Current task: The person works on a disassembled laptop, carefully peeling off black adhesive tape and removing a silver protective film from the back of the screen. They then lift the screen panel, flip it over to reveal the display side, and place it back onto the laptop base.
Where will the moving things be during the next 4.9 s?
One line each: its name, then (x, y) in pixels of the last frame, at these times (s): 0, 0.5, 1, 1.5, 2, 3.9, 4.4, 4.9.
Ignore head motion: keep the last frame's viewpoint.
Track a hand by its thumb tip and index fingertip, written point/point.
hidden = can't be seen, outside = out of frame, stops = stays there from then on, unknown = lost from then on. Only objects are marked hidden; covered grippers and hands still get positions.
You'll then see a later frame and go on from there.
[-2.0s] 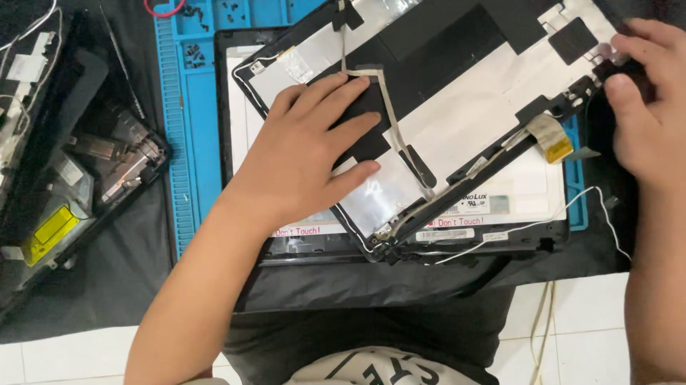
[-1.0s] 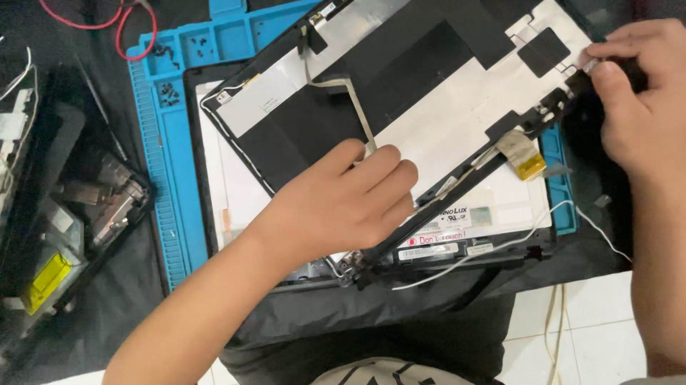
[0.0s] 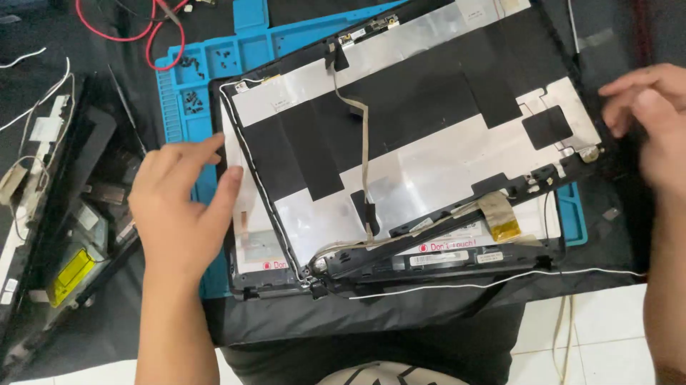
black laptop lid cover with silver foil and cables: (407, 134) (394, 132) (404, 131) (402, 123) (395, 128) (384, 109) (384, 109) (395, 107)
left hand: (235, 173)/(222, 142) (245, 184)/(234, 153) (219, 165)/(219, 146) (193, 177)/(221, 159) (238, 179)/(230, 154) unknown
right hand: (647, 98)/(611, 106) (574, 107)/(579, 133) (578, 111)/(583, 141) (572, 108)/(575, 142) (553, 118)/(568, 149) unknown

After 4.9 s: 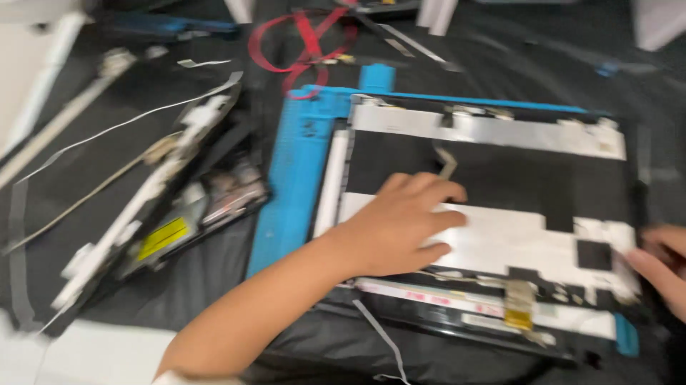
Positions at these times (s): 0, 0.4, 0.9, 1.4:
black laptop lid cover with silver foil and cables: (488, 198) (464, 190) (469, 194) (467, 197)
left hand: (446, 256)/(464, 230) (442, 244)/(455, 221) (437, 246)/(447, 223) (433, 248)/(444, 224)
right hand: (629, 258)/(643, 257) (617, 241)/(637, 237) (628, 227)/(633, 223) (627, 216)/(629, 212)

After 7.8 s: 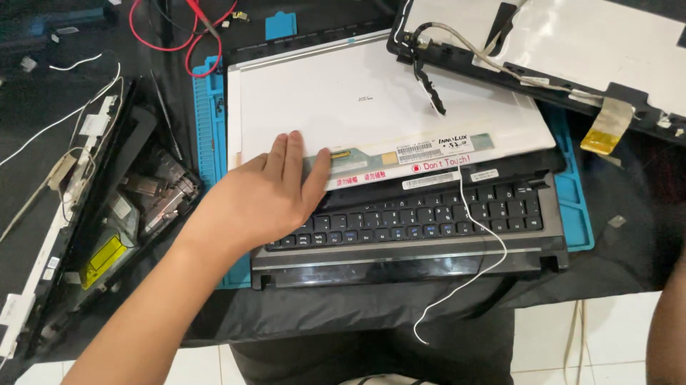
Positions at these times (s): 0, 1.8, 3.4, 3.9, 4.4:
LCD screen panel with white back: (386, 107) (91, 170) (17, 322) outside outside
black plastic screen bezel frame: (402, 184) (356, 179) (356, 179) (356, 179) hidden
left hand: (304, 188)/(318, 147) (143, 262)/(152, 241) outside outside outside

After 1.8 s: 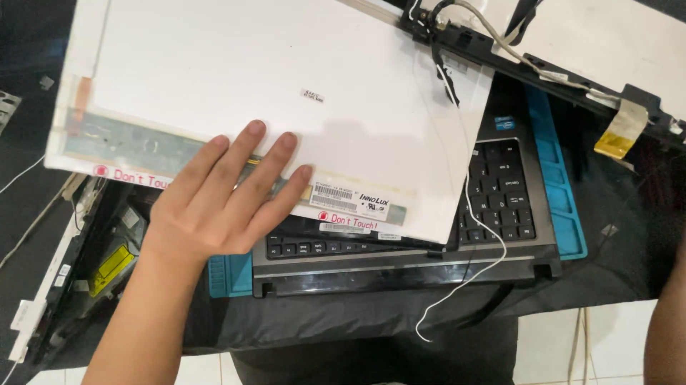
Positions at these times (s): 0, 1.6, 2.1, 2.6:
LCD screen panel with white back: (279, 96) (141, 217) (147, 259) (164, 284)
left hand: (285, 174)/(301, 157) (126, 320)/(106, 306) (110, 341)/(120, 335) outside/(128, 382)

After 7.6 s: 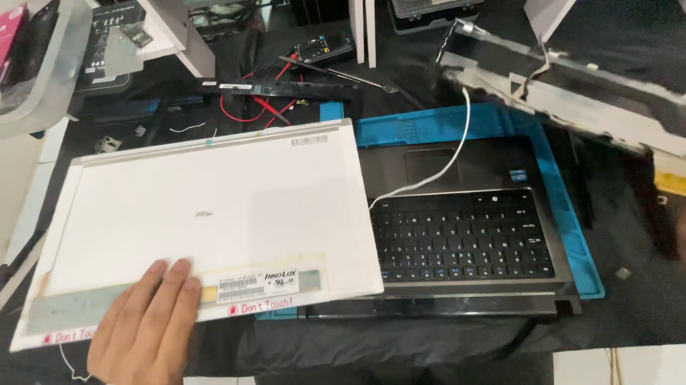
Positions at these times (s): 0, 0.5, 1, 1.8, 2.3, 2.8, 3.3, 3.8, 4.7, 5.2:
black laptop lid cover with silver foil and cables: hidden hidden (502, 217) (499, 215) (496, 210) (487, 279) stops
LCD screen panel with white back: (209, 227) (91, 321) (106, 312) (246, 270) (255, 275) (364, 275) (478, 244) (506, 136) (424, 146) (452, 162)
left hand: (191, 304)/(189, 282) (53, 369)/(44, 359) (63, 376)/(53, 365) (225, 360)/(219, 336) (235, 347)/(236, 328) (336, 346)/(339, 328) (356, 262)/(356, 258) (376, 177)/(371, 163) (372, 188)/(380, 190) (305, 162)/(337, 158)

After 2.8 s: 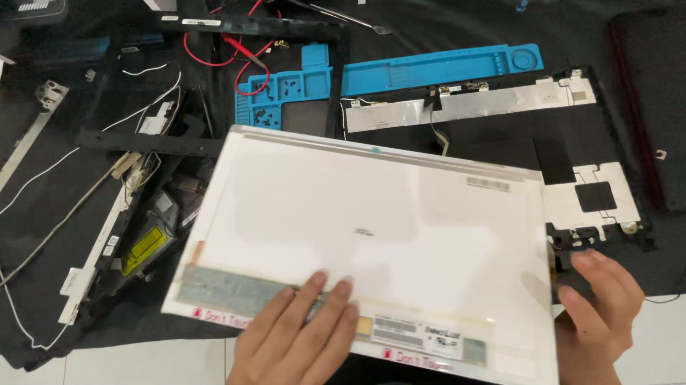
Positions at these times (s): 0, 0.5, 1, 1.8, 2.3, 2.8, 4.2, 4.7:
LCD screen panel with white back: (370, 251) (488, 212) (529, 91) (430, 106) (460, 124) (459, 148) (471, 175) (466, 178)
left hand: (344, 329)/(346, 309) (371, 242)/(371, 236) (386, 141)/(382, 125) (373, 155)/(380, 157) (296, 126)/(332, 122) (351, 172)/(353, 180) (377, 193)/(352, 201) (377, 195)/(352, 201)
right hand: (533, 290)/(578, 289) (618, 255)/(633, 243) (649, 58)/(610, 46) (513, 96)/(501, 72) unknown

